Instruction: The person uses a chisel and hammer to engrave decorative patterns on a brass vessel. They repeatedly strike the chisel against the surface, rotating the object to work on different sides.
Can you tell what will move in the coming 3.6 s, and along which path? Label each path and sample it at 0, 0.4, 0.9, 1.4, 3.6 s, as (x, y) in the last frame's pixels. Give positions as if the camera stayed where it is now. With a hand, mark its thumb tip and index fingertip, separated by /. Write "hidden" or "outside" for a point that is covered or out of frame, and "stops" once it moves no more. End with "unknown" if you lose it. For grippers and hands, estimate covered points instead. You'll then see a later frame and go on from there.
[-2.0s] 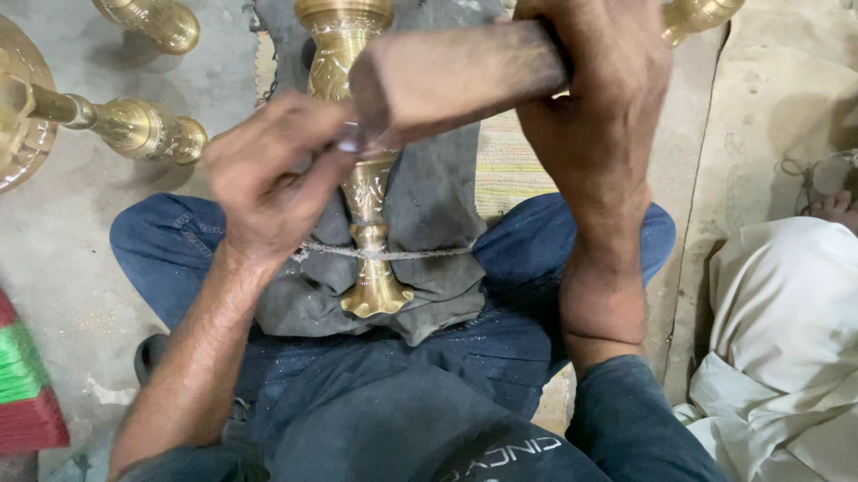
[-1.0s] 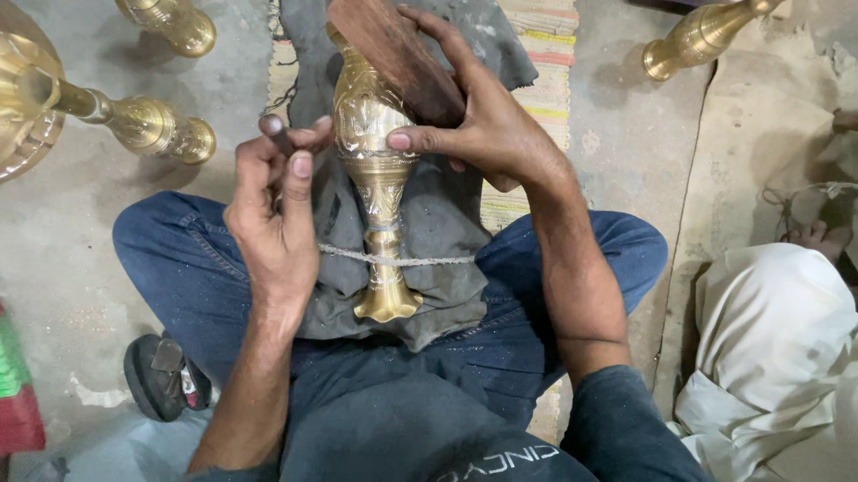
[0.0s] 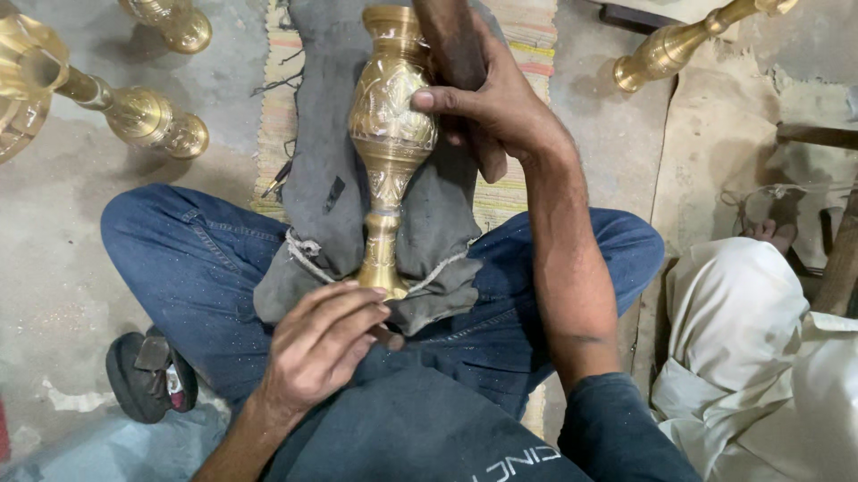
engraved brass vase: (390, 141) (426, 164) (398, 217) outside (14, 137)
wooden mallet stick: (456, 54) (614, 35) (648, 225) (419, 123) (408, 118)
knotted grey rope: (409, 291) (331, 264) stops
left hand: (369, 332)/(371, 310) (404, 334)/(404, 318) (326, 291)/(331, 293) outside outside
right hand: (418, 103)/(436, 24) (487, 102)/(537, 64) (477, 253)/(529, 181) (383, 143)/(383, 131) (382, 127)/(376, 119)

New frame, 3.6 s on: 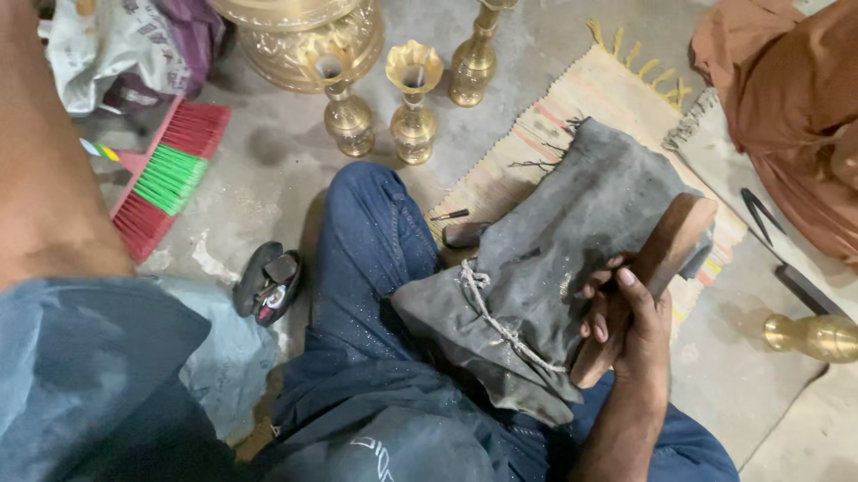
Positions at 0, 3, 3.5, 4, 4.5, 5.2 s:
engraved brass vase: hidden (416, 229) (606, 263) stops
wooden mallet stick: (646, 281) (659, 298) (752, 347) (738, 290) (740, 381) (699, 258)
left hand: (113, 5)/outside (458, 171)/(458, 146) (515, 286)/(572, 297) (333, 156)/(337, 125) (362, 171)/(357, 147) (464, 300)/(465, 288)
right hand: (624, 275)/(612, 263) (642, 289)/(626, 279) (711, 325)/(723, 319) (691, 281)/(726, 267) (695, 358)/(721, 353) (644, 269)/(723, 227)

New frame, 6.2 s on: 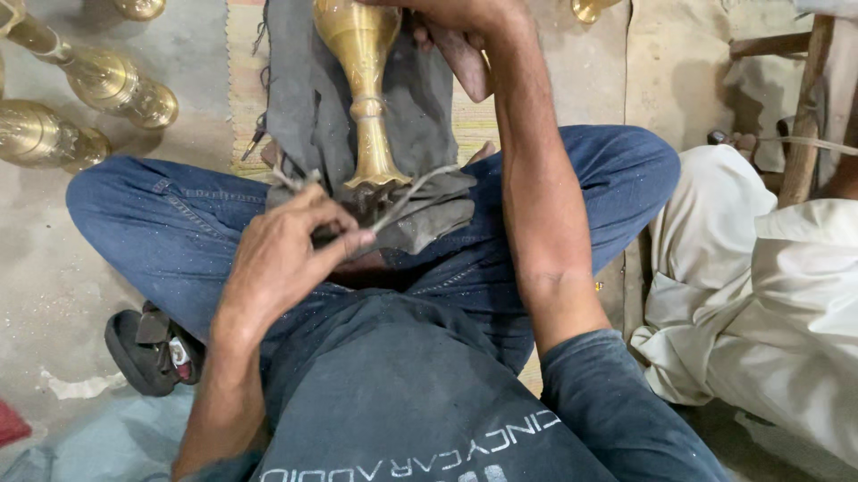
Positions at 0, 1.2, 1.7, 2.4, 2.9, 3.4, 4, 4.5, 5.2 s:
engraved brass vase: (359, 47) (361, 47) (364, 106) (367, 113) stops
wooden mallet stick: (463, 60) outside outside outside (393, 27) (487, 311) stops
metal chisel: (326, 234) hidden hidden (348, 168) (317, 154) (248, 135) (244, 151) (244, 151) (261, 151)
knotted grey rope: (375, 228) (380, 120) (376, 171) stops
left hand: (370, 242)/(352, 227) (395, 105)/(314, 24) (392, 157)/(308, 61) (398, 170)/(324, 84) (356, 152)/(333, 97) (287, 113)/(269, 96) (272, 115)/(257, 94) (277, 119)/(258, 98) (271, 149)/(255, 104)
right hand: outside/(375, 8) outside unknown

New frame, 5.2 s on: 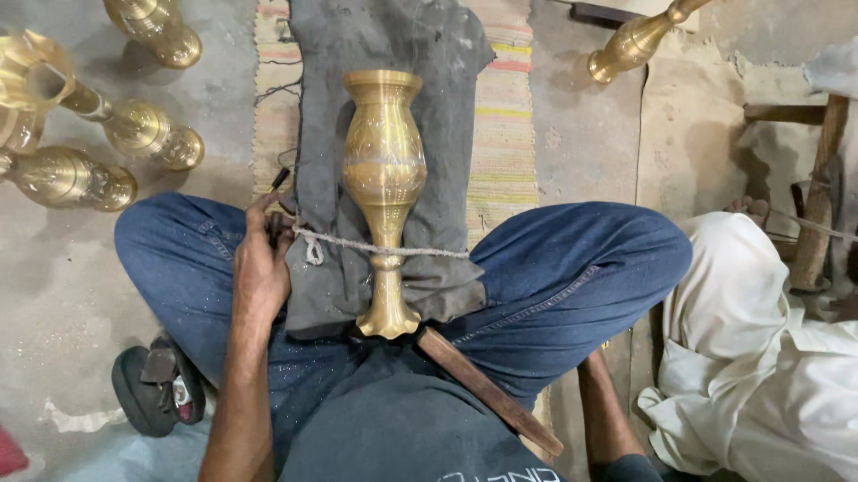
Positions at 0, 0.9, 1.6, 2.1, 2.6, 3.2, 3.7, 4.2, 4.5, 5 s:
engraved brass vase: (385, 194) (385, 194) (369, 185) (380, 174) (405, 186) stops
wooden mallet stick: (489, 392) (489, 392) (489, 392) (489, 392) (449, 360) (513, 154) (512, 189) (538, 147) (504, 118) (448, 80)
metal chisel: (276, 228) (255, 156) (264, 194) (317, 175) (377, 118) (427, 114) (467, 159) (461, 135) (448, 121) (385, 126)
left hand: (287, 225)/(274, 184) (280, 163)/(251, 126) (279, 204)/(269, 173) (336, 187)/(316, 150) (398, 135)/(383, 100) (428, 144)/(434, 97) (449, 179)/(471, 146) (449, 164)/(460, 122) (441, 156)/(442, 111) (406, 142)/(383, 119)
right hand: (530, 283)/(533, 266) (483, 195)/(492, 166) (328, 74)/(354, 70) (387, 104)/(389, 63) (450, 338)/(461, 317) (523, 199)/(548, 152) (523, 147)/(547, 150) (534, 162)/(557, 153) (537, 140)/(561, 124) (542, 93)/(563, 66)

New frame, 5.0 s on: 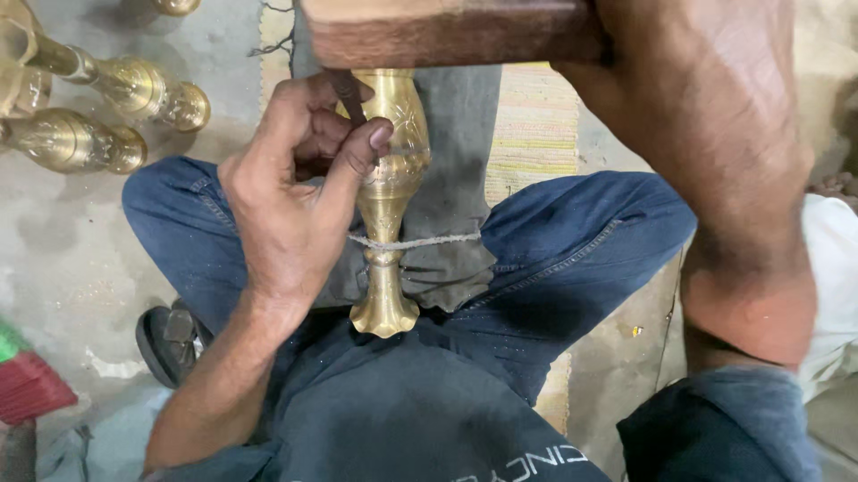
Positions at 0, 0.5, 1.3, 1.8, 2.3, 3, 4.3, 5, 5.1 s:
engraved brass vase: (389, 181) (389, 181) (389, 181) (389, 181) (396, 168) (394, 213) stops
wooden mallet stick: (463, 29) (320, 13) (126, 263) (169, 96) outside (511, 22) (518, 238) (558, 225) (573, 232)
metal chisel: (354, 107) (321, 122) (287, 157) (266, 178) (345, 68) (396, 95) (455, 215) (437, 192) (439, 197)
left hand: (382, 128)/(350, 98) (356, 134)/(322, 138) (351, 189)/(311, 184) (292, 170)/(240, 163) (368, 98)/(338, 47) (408, 125)/(380, 93) (409, 206)/(450, 187) (418, 211)/(440, 182) (419, 215)/(441, 187)
right hand: (573, 57)/(606, 18) (540, 64)/(571, 13) (403, 183)/(406, 133) (392, 110)/(407, 28) (378, 44)/outside (574, 65)/(575, 13) (539, 174)/(550, 191) (527, 187)/(544, 192) (530, 190)/(548, 196)

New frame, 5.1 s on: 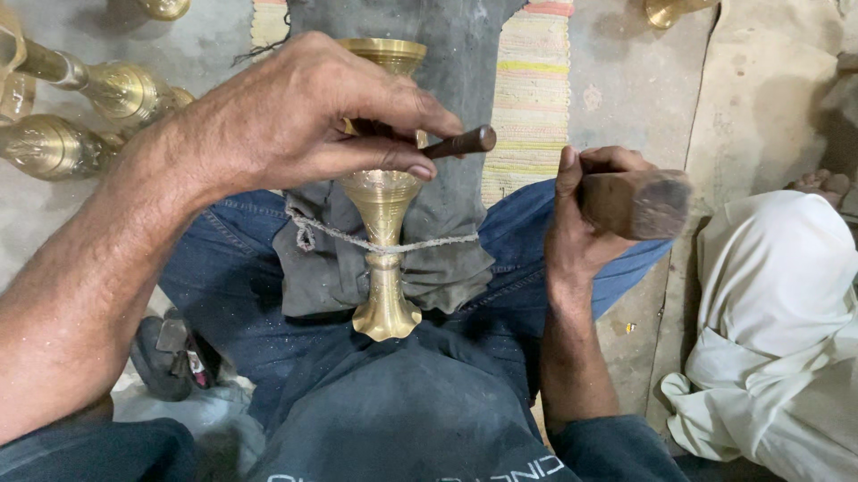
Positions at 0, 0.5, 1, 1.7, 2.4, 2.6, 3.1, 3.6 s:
wooden mallet stick: (633, 202) (570, 226) (620, 209) (481, 135) (497, 170) (516, 188) (519, 191) (489, 187)
metal chisel: (453, 146) (458, 201) (445, 182) (398, 160) (424, 218) (422, 220) (421, 214) (421, 222)
left hand: (424, 174)/(455, 132) (420, 211)/(455, 181) (416, 206)/(440, 166) (402, 182)/(389, 150) (432, 229)/(417, 213) stops
right hand: (567, 150)/(592, 158) (559, 154)/(580, 173) (556, 161)/(590, 161) (534, 164)/(548, 139) (535, 204)/(546, 184) (568, 207)/(589, 188) (597, 225)/(596, 211) (593, 222)/(598, 215)

